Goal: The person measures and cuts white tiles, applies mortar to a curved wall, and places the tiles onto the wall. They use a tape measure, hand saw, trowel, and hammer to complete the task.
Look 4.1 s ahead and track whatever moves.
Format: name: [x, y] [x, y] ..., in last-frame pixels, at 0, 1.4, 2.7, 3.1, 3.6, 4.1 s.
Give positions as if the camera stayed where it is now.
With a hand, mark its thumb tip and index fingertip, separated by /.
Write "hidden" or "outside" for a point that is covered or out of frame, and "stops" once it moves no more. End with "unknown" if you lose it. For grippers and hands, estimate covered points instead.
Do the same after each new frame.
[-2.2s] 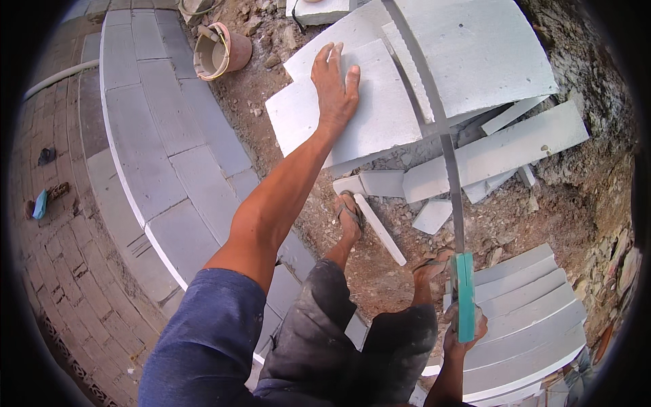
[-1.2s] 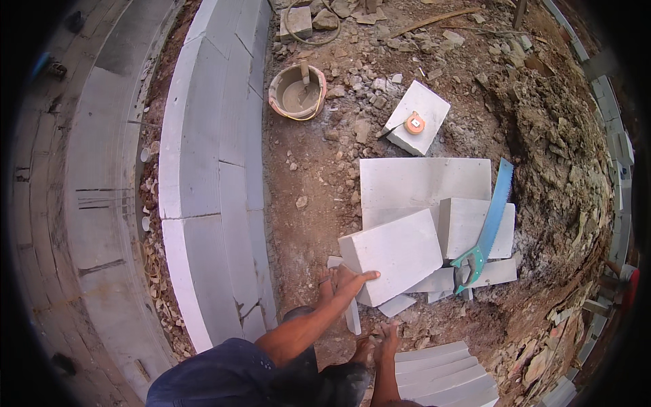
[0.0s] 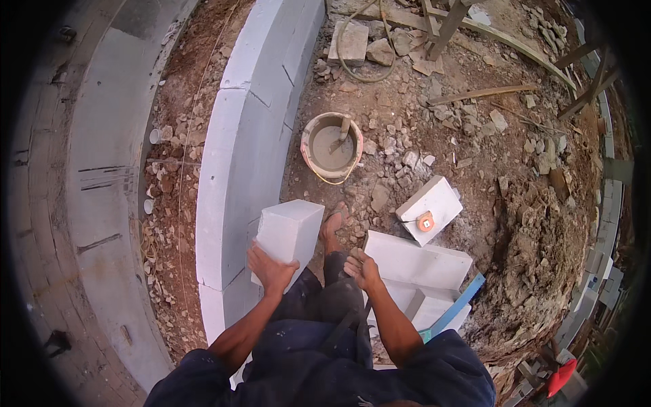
cut white block: [288, 237] [279, 169] outside outside outside outside
pink mortar bucket: [332, 146] [390, 41] outside outside outside outside
trowel with wooden handle: [341, 137] [390, 33] outside outside outside outside
left hand: [295, 266]/[255, 245] [291, 186]/[244, 178] outside outside outside outside
right hand: [356, 250]/[350, 253] [419, 28]/[421, 38] outside unknown

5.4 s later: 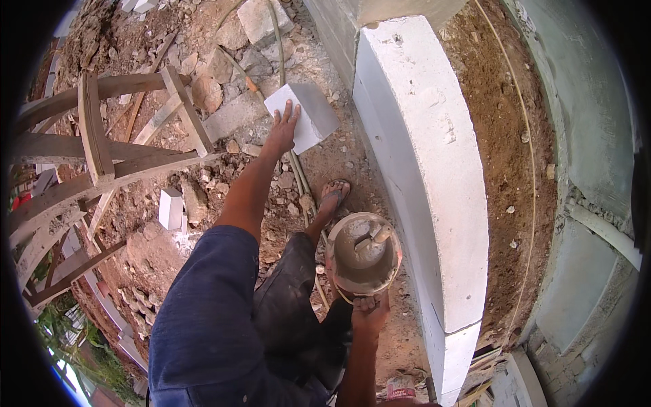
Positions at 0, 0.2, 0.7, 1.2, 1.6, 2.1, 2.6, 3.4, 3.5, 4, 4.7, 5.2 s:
cut white block: [302, 116] [297, 114] [300, 139] stops
pink mortar bucket: [363, 253] [359, 250] [335, 220] [339, 204] [335, 200] [329, 199] [333, 198] [345, 194] [347, 191] [341, 199] [334, 201] [314, 221]
trowel with wooden handle: [372, 245] [369, 241] [343, 209] [342, 193] [355, 204] [363, 177] [331, 210] [349, 180] [359, 184] [347, 199] [344, 199] [333, 229]
left hand: [288, 140]/[299, 108] [292, 150]/[295, 123] [331, 244]/[309, 241] [334, 237]/[334, 237] [318, 220]/[320, 219] [305, 208]/[307, 209] [304, 209]/[307, 209] [358, 216]/[376, 222] [360, 215]/[376, 220] [354, 218]/[352, 225] [346, 228]/[343, 230] [309, 253]/[309, 249]
right hand: [387, 291]/[379, 302] [385, 274]/[377, 287] [371, 242]/[362, 250] [348, 213]/[350, 204] [366, 208]/[363, 199] [371, 189]/[371, 185] [325, 203]/[321, 207] [364, 186]/[359, 181] [373, 197]/[370, 191] [352, 199]/[358, 193] [353, 211]/[358, 207] [339, 247]/[346, 241]

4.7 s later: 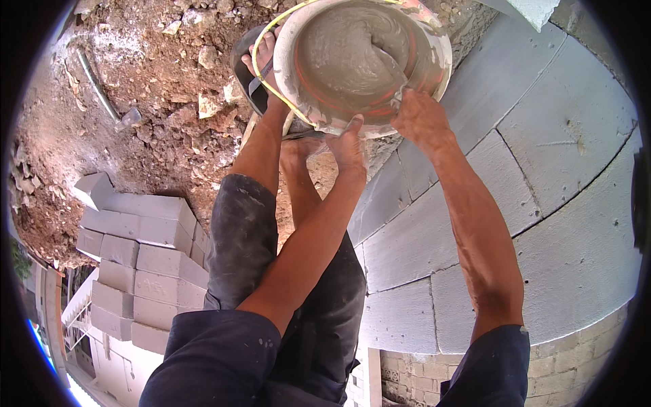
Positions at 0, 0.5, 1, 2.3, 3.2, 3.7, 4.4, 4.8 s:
pink mortar bucket: [362, 63] [355, 93] outside hidden hidden hidden hidden hidden
trowel with wooden handle: [395, 79] [376, 131] outside hidden [534, 405] outside hidden [545, 311]
left hand: [358, 118]/[338, 111] [303, 153]/[302, 141] outside unknown
right hand: [399, 111]/[406, 109] [368, 172]/[381, 166] outside [613, 289]/[606, 274] outside/[497, 394] outside [609, 289]/[605, 273] [515, 329]/[516, 318]

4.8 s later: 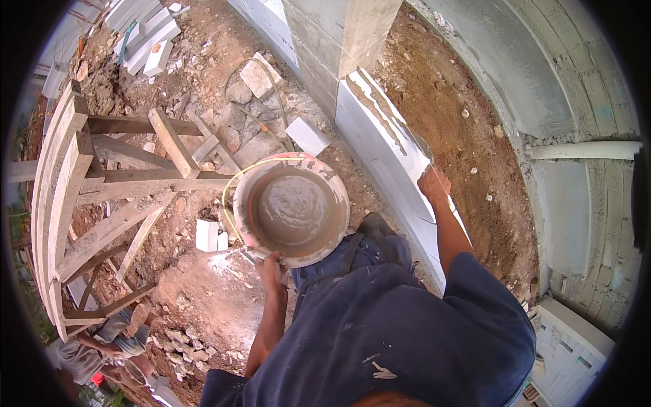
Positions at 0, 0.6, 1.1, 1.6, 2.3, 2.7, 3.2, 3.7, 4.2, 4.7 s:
pink mortar bucket: [292, 210] [318, 217] [334, 222] [337, 223] [320, 218] [326, 219] [350, 224] [341, 222] [343, 230] [368, 235]
trowel with wooden handle: [423, 153] [413, 145] [370, 198] [376, 222] [437, 205] [393, 186] [391, 228] [455, 229] [434, 220] [383, 242]
left hand: [278, 252]/[274, 248] [295, 258]/[290, 253] [315, 259]/[312, 255] [315, 258]/[311, 254] [295, 254]/[292, 248] [304, 254]/[300, 247] [324, 256]/[321, 250] [311, 255]/[309, 251] [316, 264]/[313, 258] [338, 267]/[335, 260]
right hand: [424, 174]/[430, 172] [413, 170]/[418, 169] [389, 222]/[394, 214] [390, 235]/[388, 240] [434, 232]/[439, 227] [402, 219]/[406, 215] [404, 243]/[401, 248] [453, 252]/[455, 249] [429, 247]/[432, 244] [394, 262]/[392, 267]

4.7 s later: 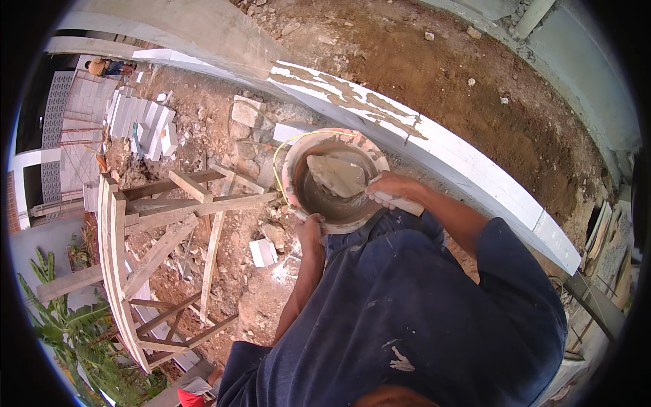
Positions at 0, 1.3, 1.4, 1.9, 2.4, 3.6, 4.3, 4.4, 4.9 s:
pink mortar bucket: [336, 180] [333, 185] [333, 181] [341, 179] [318, 195] [356, 210] [363, 221] stops
trowel with wooden handle: [348, 179] [344, 181] [339, 174] [448, 140] [463, 178] [366, 224] [505, 188] [482, 169] [441, 156]
left hand: [319, 218]/[315, 214] [321, 223]/[317, 219] [322, 219]/[318, 215] [317, 214]/[315, 210] [285, 233]/[284, 220] [328, 239]/[327, 231] [345, 260]/[343, 256] [345, 259]/[343, 254] [350, 256]/[347, 254]
right hand: [370, 194]/[375, 200] [363, 195]/[367, 188] [364, 189]/[368, 188] [458, 166]/[461, 163] [451, 201]/[461, 197] [384, 241]/[393, 241] [508, 210]/[512, 207] [491, 195]/[495, 192] [454, 187]/[460, 183]

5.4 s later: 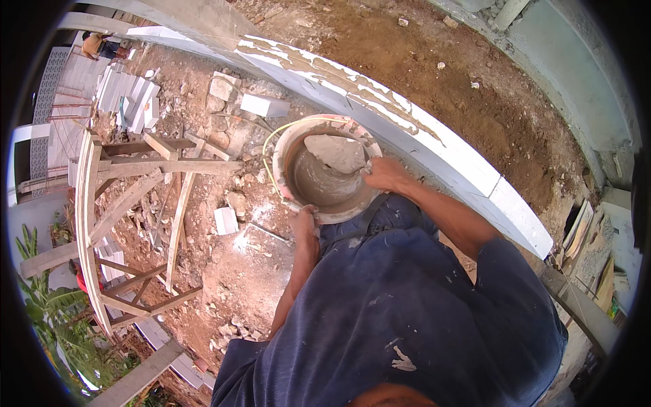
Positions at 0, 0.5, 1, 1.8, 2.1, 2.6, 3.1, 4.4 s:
pink mortar bucket: [328, 169] [330, 176] [323, 181] [355, 191] [370, 191] [356, 196] [370, 216] [408, 215]
trowel with wooden handle: [344, 156] [426, 121] [457, 158] [370, 187] [385, 191] [479, 172] [479, 155] [504, 185]
left hand: [313, 208]/[308, 203] [310, 214]/[310, 213] [304, 218]/[302, 216] [331, 225]/[330, 221] [340, 219]/[339, 216] [333, 235]/[330, 228] [353, 255]/[352, 254] [386, 252]/[381, 248]
right hand: [367, 176]/[374, 172] [439, 148]/[444, 147] [462, 185]/[469, 182] [383, 199]/[390, 197] [404, 209]/[411, 213] [488, 198]/[492, 195] [489, 182]/[491, 178] [512, 210]/[514, 208]

